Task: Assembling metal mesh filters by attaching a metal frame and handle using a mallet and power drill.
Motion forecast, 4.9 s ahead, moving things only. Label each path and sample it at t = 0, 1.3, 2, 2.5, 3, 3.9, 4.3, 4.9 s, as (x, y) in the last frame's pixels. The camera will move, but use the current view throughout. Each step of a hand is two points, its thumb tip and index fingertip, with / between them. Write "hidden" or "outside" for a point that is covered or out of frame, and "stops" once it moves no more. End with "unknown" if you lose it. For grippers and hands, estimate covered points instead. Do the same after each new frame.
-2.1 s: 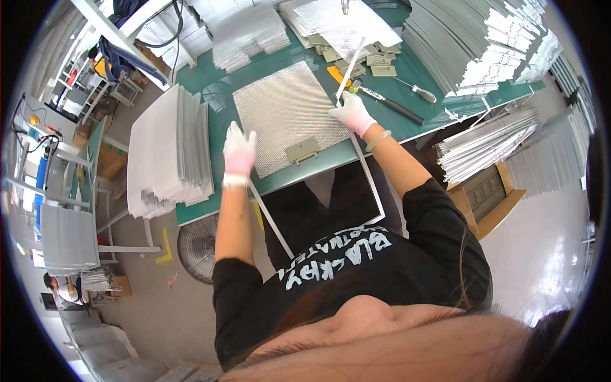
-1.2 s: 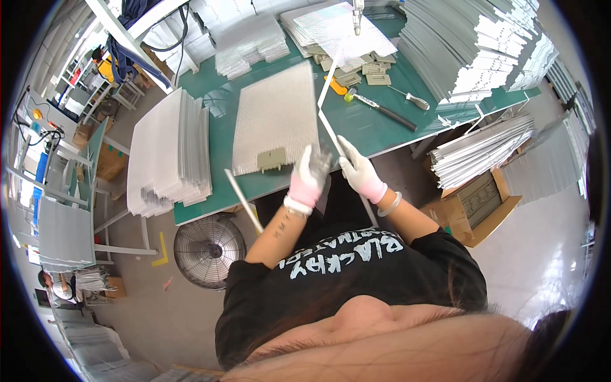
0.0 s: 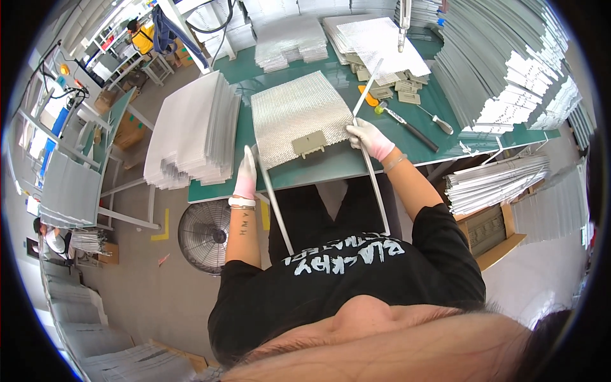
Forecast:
silver metal mesh sheet: (301, 117) outside (310, 78) (314, 115) (316, 118) (348, 210) (333, 186) (312, 115)
bent aluminium frame strip: (368, 162) (366, 124) (313, 148) (321, 152) (316, 133) (379, 144) (352, 123) (320, 129)
grey-beige filter handle: (309, 143) (324, 76) (317, 136) (321, 153) (317, 138) (323, 158) (320, 144) (319, 136)
left hand: (257, 152)/(251, 142) (261, 91)/(255, 85) (250, 102)/(244, 88) (263, 130)/(255, 119) (244, 113)/(243, 99) (290, 185)/(305, 173) (279, 186)/(291, 169) (242, 107)/(235, 98)
right hand: (345, 126)/(346, 126) (384, 63)/(383, 63) (379, 72)/(379, 67) (365, 103)/(364, 92) (382, 61)/(378, 65) (437, 190)/(416, 171) (420, 135)/(407, 136) (369, 66)/(379, 50)

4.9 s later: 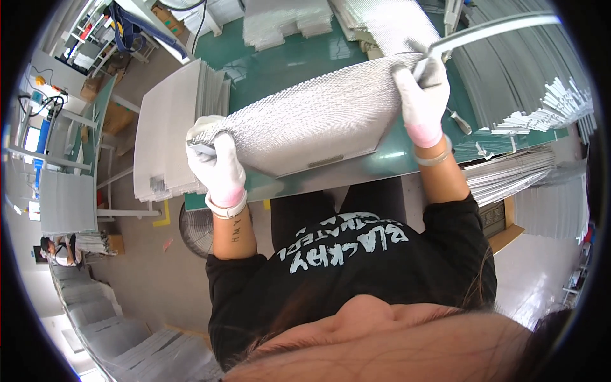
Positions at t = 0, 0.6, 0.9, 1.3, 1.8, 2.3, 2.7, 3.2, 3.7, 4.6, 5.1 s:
silver metal mesh sheet: (315, 124) (305, 130) (312, 140) (309, 143) (301, 137) (302, 142) (293, 143) (299, 101) (274, 95) (295, 83) (288, 77)
bent aluminium frame strip: (329, 163) (290, 90) (277, 103) (278, 97) (270, 87) (269, 97) (273, 92) (321, 43) (280, 73) (296, 57) (296, 46)
grey-beige filter handle: (326, 160) (327, 169) (326, 172) (318, 179) (313, 179) (313, 184) (317, 181) (272, 163) (259, 127) (244, 84) (244, 80)
mallet with yellow head and black grip: (425, 130) (425, 130) (425, 130) (425, 130) (425, 130) (425, 130) (425, 130) (425, 130) (478, 105) (418, 126) (419, 129)
power drill with grey screw feeder: (453, 14) (453, 14) (453, 14) (453, 14) (453, 14) (453, 14) (453, 14) (453, 14) (453, 14) (453, 14) outside
left hand: (225, 136)/(214, 124) (225, 130)/(211, 115) (234, 129)/(220, 115) (236, 120)/(207, 105) (229, 108)/(199, 98) (220, 120)/(198, 111) (221, 121)/(197, 110) (228, 56)/(223, 24) (376, 89)/(370, 74) (402, 79)/(389, 81) (399, 69)/(385, 68)
right hand: (392, 69)/(406, 46) (394, 83)/(347, 54) (349, 99)/(294, 93) (341, 98)/(290, 86) (341, 92)/(289, 81) (341, 96)/(287, 92) (347, 91)/(298, 76) (416, 133)/(423, 114) (481, 144)/(474, 106) (428, 109)/(434, 84) unknown

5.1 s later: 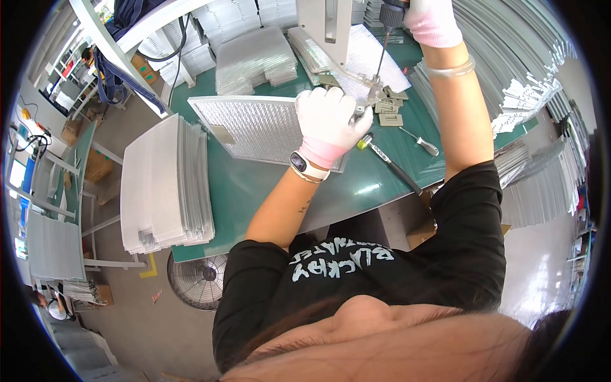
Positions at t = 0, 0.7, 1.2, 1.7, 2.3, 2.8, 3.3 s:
silver metal mesh sheet: (263, 129) (265, 122) (252, 128) (250, 109) (289, 194) (330, 222) (350, 237)
bent aluminium frame strip: (267, 98) (269, 91) (221, 108) (234, 82) (325, 164) (372, 204) (350, 221)
grey-beige filter handle: (222, 135) (227, 124) (231, 118) (238, 110) (258, 161) (320, 193) hidden
power drill with grey screw feeder: (387, 14) (348, 7) (351, 17) (366, 42) (479, 79) (398, 113) (360, 138)
left hand: (363, 110)/(350, 112) (365, 111)/(354, 111) (366, 121)/(364, 111) (360, 125)/(355, 116) (289, 268)/(287, 265) (310, 197)/(302, 187) (328, 230)/(317, 225)
right hand: outside outside outside (369, 21)/outside outside (404, 22)/(383, 23) (384, 87)/(363, 102)

